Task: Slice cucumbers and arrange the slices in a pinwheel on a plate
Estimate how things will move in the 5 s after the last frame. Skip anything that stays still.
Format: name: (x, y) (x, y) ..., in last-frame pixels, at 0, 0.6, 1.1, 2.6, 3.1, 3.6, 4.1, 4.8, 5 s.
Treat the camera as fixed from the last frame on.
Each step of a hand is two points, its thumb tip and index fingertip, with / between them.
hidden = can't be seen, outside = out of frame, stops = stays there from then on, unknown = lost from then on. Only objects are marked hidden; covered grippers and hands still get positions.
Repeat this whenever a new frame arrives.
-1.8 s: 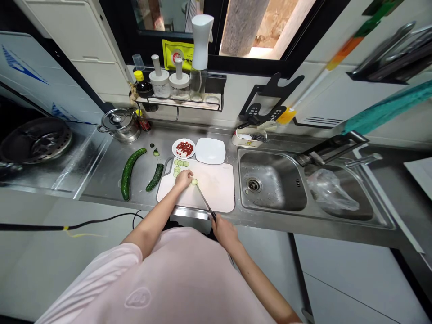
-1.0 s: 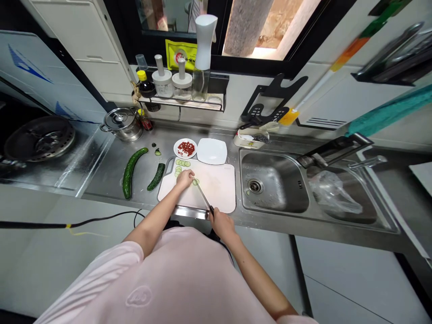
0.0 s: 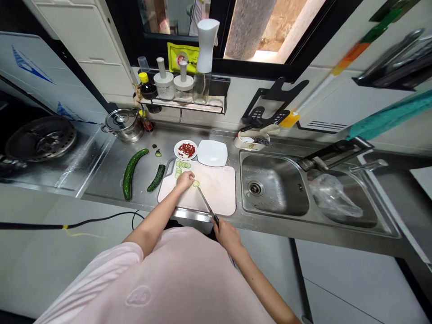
kitchen knife with black handle: (207, 204) (205, 200) (205, 200) (215, 194) stops
cucumber slice: (196, 184) (196, 184) (196, 184) (196, 183) (195, 186) (183, 182) (177, 179) stops
left hand: (193, 180)/(194, 178) (194, 180)/(194, 178) (194, 180)/(194, 178) (195, 183)/(195, 181) (194, 185)/(193, 184) (181, 182)/(180, 180) (174, 179)/(174, 176) stops
right hand: (215, 223)/(218, 224) (211, 215)/(214, 217) (211, 216)/(214, 217) (217, 209)/(220, 212) (219, 207)/(221, 212) stops

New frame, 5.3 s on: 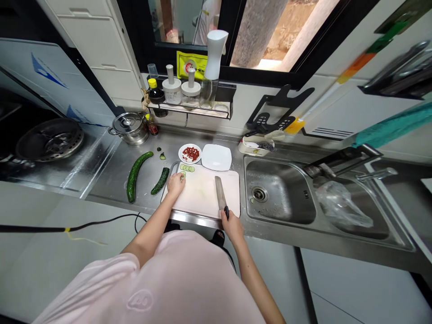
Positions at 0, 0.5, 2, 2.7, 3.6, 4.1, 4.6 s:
kitchen knife with black handle: (221, 197) (222, 197) (219, 198) (209, 202) stops
cucumber slice: (192, 169) (192, 169) (199, 184) stops
left hand: (183, 179)/(184, 177) (191, 171)/(191, 166) (196, 184)/(198, 181) (194, 180)/(197, 178) stops
right hand: (223, 211)/(225, 216) (223, 211)/(225, 216) (221, 211)/(224, 215) (214, 215)/(219, 218) (215, 214)/(219, 216) (215, 212)/(219, 214) (215, 211)/(218, 213)

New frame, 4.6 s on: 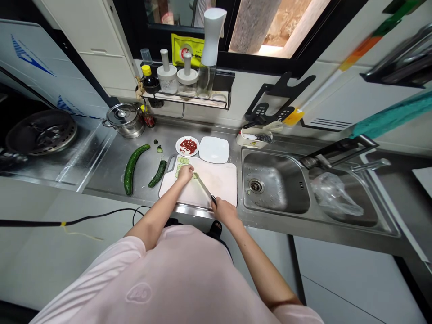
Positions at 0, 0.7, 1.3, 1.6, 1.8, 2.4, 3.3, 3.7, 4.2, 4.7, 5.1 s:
right hand: (212, 202)/(216, 204) (212, 201)/(216, 203) (216, 208)/(220, 211) (213, 204)/(216, 206) (212, 203)/(215, 205) (212, 202)/(216, 204) (215, 207)/(219, 210) (212, 203)/(216, 205) (212, 203)/(215, 205) (215, 208)/(219, 210) (216, 209)/(220, 212)

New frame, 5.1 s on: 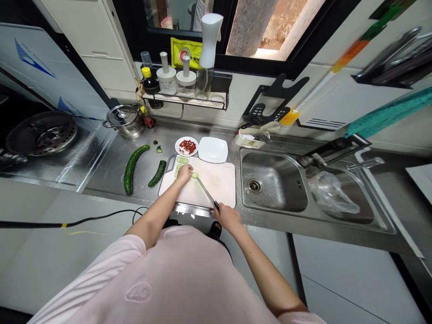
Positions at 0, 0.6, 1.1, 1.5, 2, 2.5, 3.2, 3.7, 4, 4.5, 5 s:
kitchen knife with black handle: (208, 193) (218, 192) (220, 189) (219, 188) (218, 188) (219, 189) (220, 188) (220, 187) (220, 188) (214, 190) (205, 192)
cucumber slice: (194, 175) (194, 175) (196, 175) (191, 177) (178, 177) (178, 177) hidden hidden hidden hidden hidden
cucumber slice: (185, 160) (185, 160) (185, 160) (185, 160) (185, 160) (185, 160) (185, 160) (186, 160) (187, 161) (195, 175) (194, 175)
left hand: (190, 171)/(193, 170) (192, 174)/(194, 172) (193, 175)/(194, 174) (190, 176)/(189, 176) (176, 177)/(175, 175) (174, 178)/(174, 175) (182, 167)/(182, 164) (185, 163)/(186, 159) (187, 161)/(187, 161) (193, 175)/(193, 173) (191, 171)/(192, 170)

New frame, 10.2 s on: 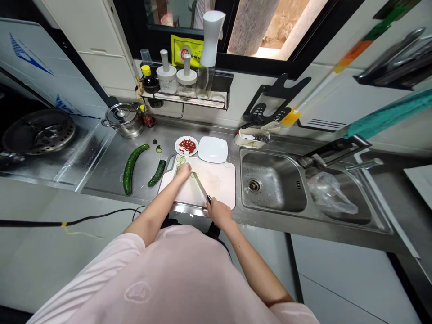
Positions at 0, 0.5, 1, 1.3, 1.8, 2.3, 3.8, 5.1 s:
kitchen knife with black handle: (203, 190) (205, 193) (206, 196) (207, 196) (216, 191) (217, 189) stops
cucumber slice: (193, 175) (193, 175) (193, 175) (193, 175) (193, 175) (194, 175) (177, 178) hidden
left hand: (192, 172)/(191, 170) (192, 172)/(191, 170) (192, 172)/(191, 170) (192, 172)/(191, 170) (192, 172)/(191, 170) (190, 172)/(192, 171) (175, 179)/(175, 176) (182, 164)/(181, 159)
right hand: (208, 203)/(212, 204) (211, 207)/(214, 210) (213, 211)/(216, 212) (214, 212)/(217, 214) (218, 205)/(221, 210) (218, 202)/(221, 206) stops

